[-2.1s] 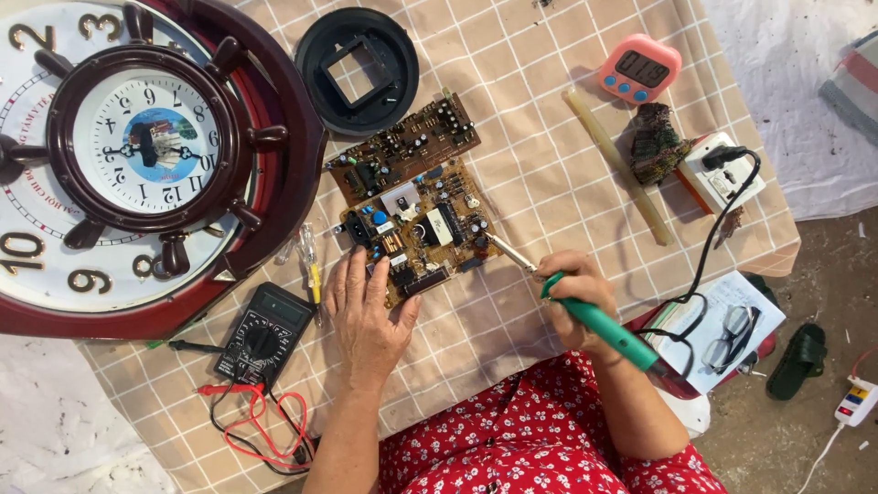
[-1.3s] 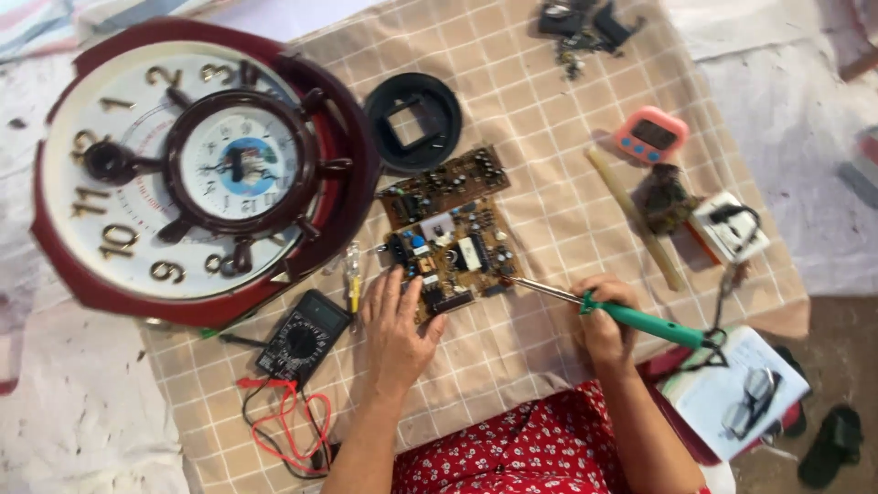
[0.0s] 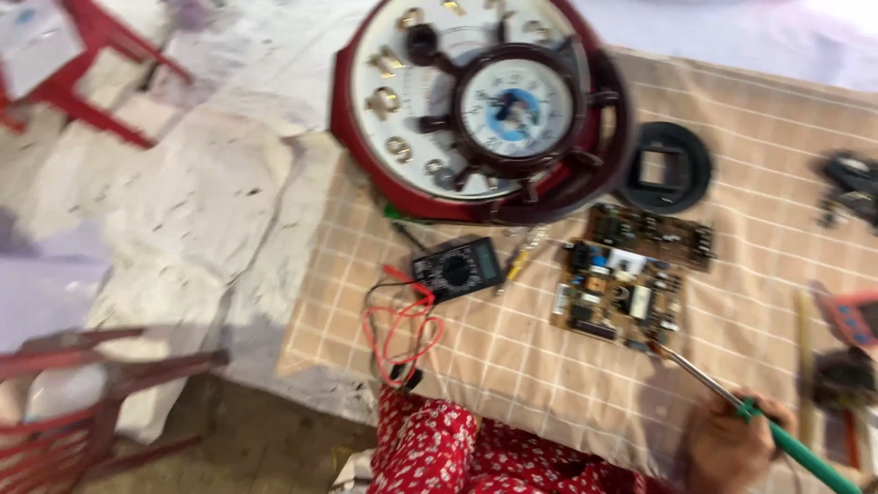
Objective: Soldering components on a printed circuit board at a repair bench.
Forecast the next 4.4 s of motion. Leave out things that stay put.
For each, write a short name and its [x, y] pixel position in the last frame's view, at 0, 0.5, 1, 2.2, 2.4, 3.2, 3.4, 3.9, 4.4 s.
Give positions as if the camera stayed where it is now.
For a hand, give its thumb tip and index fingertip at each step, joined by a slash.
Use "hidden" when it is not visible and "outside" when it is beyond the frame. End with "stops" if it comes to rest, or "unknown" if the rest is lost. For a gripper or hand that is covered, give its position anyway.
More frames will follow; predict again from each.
green-handled soldering iron: [768, 427] [773, 429] [766, 435] [754, 430] [757, 428] [735, 431] [739, 430] [773, 414] [756, 418]
right hand: [747, 414]/[766, 409] [759, 416]/[782, 419] [769, 432]/[768, 424] [758, 431]/[752, 422] [759, 431]/[753, 422] [728, 423]/[726, 418] [732, 424]/[728, 418] [778, 416]/[771, 406] [756, 415]/[749, 409]

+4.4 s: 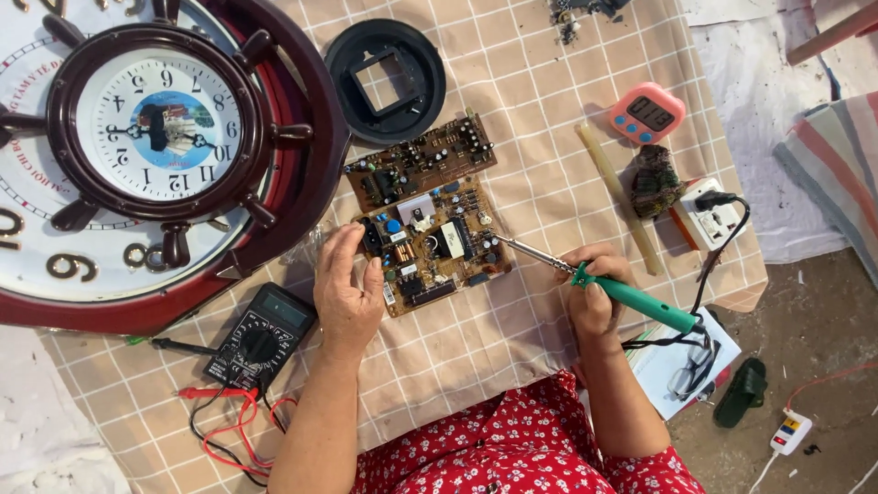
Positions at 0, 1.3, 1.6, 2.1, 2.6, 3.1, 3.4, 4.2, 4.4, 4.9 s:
green-handled soldering iron: [599, 283] [583, 287] [606, 260] [592, 218] [594, 228] [593, 218] [592, 214] [605, 229] [606, 228] [589, 233]
left hand: [376, 257]/[363, 229] [376, 257]/[370, 232] [376, 258]/[371, 233] [374, 259]/[370, 234] [381, 264]/[379, 240] [380, 263]/[378, 241] [380, 263]/[376, 241] [370, 259]/[366, 237] stops
right hand: [597, 283]/[593, 275] [574, 290]/[575, 280] [605, 261]/[602, 250] [592, 215]/[586, 205] [581, 222]/[581, 216] [582, 212]/[577, 204] [585, 207]/[578, 202] [609, 221]/[595, 216] [603, 220]/[590, 217] [587, 227]/[578, 220]

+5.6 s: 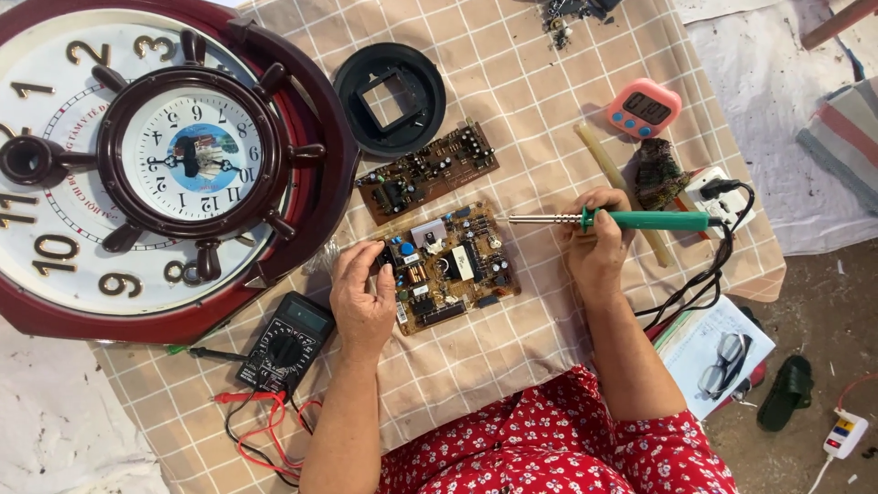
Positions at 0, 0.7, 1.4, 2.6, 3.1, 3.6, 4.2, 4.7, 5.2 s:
green-handled soldering iron: [608, 220] [596, 227] [597, 226] [607, 228] [593, 233] [572, 288] [554, 311] [551, 311] [592, 305]
right hand: [608, 210]/[594, 208] [592, 222]/[582, 215] [596, 220]/[584, 215] [604, 222]/[594, 222] [586, 234]/[574, 222] [554, 290]/[548, 276] [533, 310]/[533, 299] [529, 315]/[527, 302] [574, 300]/[568, 289]

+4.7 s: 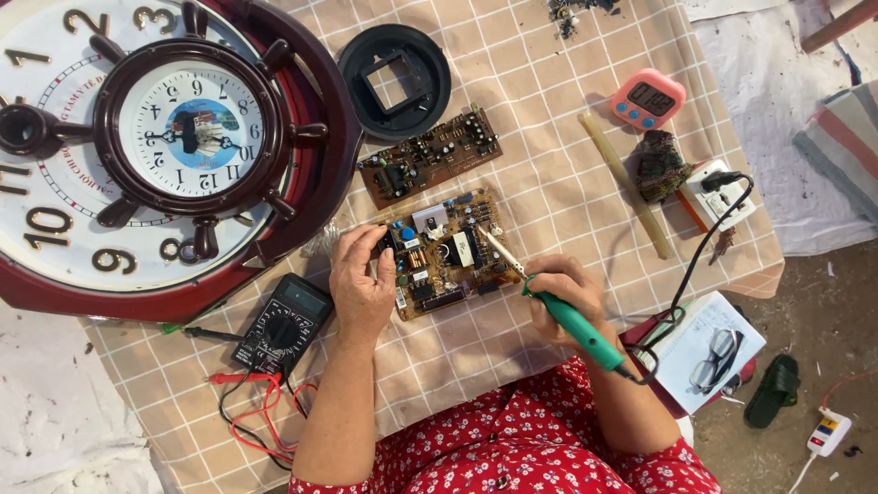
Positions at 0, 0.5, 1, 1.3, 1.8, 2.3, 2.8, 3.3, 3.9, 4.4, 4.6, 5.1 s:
green-handled soldering iron: [550, 298] [591, 291] [597, 304] [485, 402] [357, 341] [397, 360] [311, 333] [313, 327] [326, 335] [320, 327] [334, 333] [329, 343]
left hand: [383, 246]/[383, 228] [391, 252]/[390, 233] [429, 294]/[429, 282] [482, 381]/[464, 349] [365, 319]/[362, 310] [403, 325]/[392, 313] [339, 295]/[331, 291] [340, 292]/[327, 294] [346, 294]/[336, 303] [347, 289]/[336, 296] [354, 293]/[343, 299] [356, 304]/[344, 308]
right hand: [528, 301]/[527, 288] [574, 286]/[568, 276] [577, 299]/[581, 289] [463, 403]/[468, 389] [555, 364]/[560, 329] [623, 337]/[613, 308] [576, 280]/[569, 256] [559, 271]/[547, 256] [550, 268]/[535, 259] stops

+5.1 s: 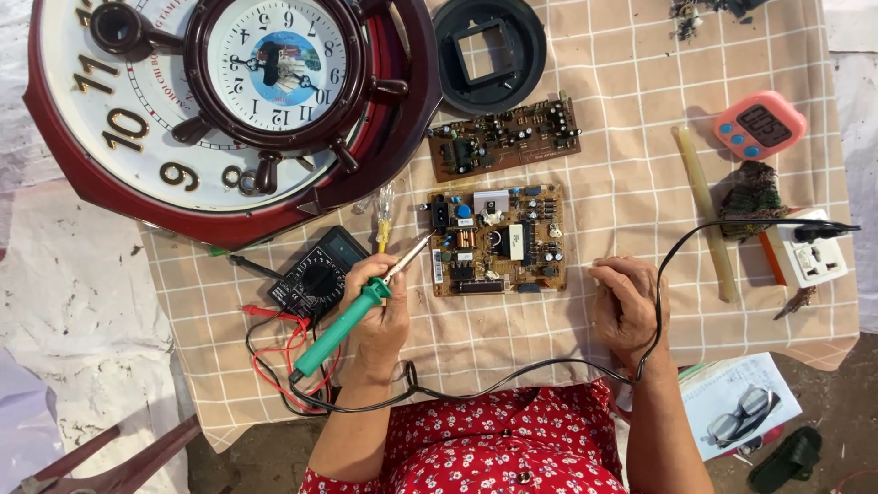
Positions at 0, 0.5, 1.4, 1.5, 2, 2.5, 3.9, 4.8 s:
green-handled soldering iron: [364, 305] [369, 305] [373, 305] [375, 306] [387, 314] [373, 327] [367, 293] [376, 311]
left hand: [397, 272]/[385, 274] [404, 273]/[388, 267] [408, 276]/[393, 266] [412, 278]/[397, 267] [420, 290]/[405, 273] [410, 294]/[398, 292] [410, 268]/[399, 260] [414, 286]/[402, 282]
right hand: [599, 281]/[589, 272] [599, 280]/[589, 271] [603, 281]/[591, 271] [604, 281]/[593, 270] [616, 284]/[609, 269] [606, 287]/[598, 273] stops

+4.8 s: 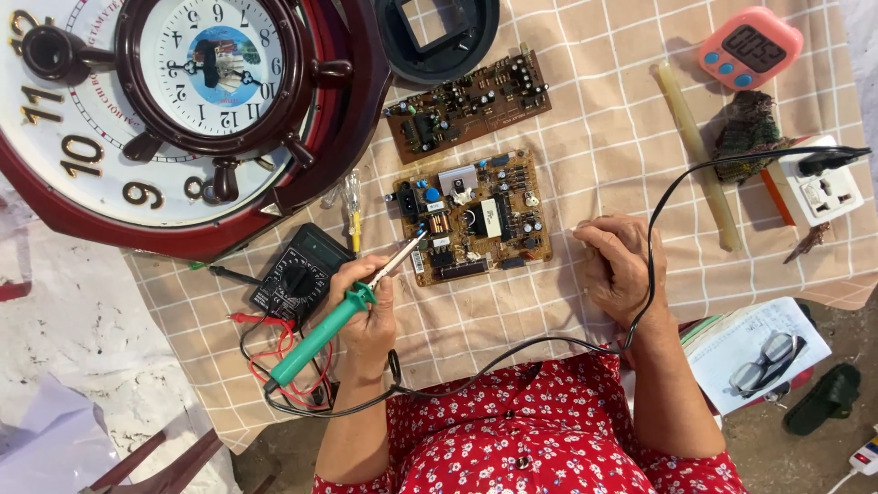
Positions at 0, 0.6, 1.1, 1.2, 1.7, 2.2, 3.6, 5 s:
green-handled soldering iron: [347, 307] [345, 314] [350, 310] [350, 310] [354, 321] [352, 330] [344, 333] [375, 348]
left hand: [384, 277]/[371, 274] [382, 283]/[368, 279] [389, 280]/[375, 276] [387, 280]/[374, 275] [391, 289]/[378, 285] [389, 296]/[376, 296] [381, 303]/[368, 300] [410, 322]/[396, 307]

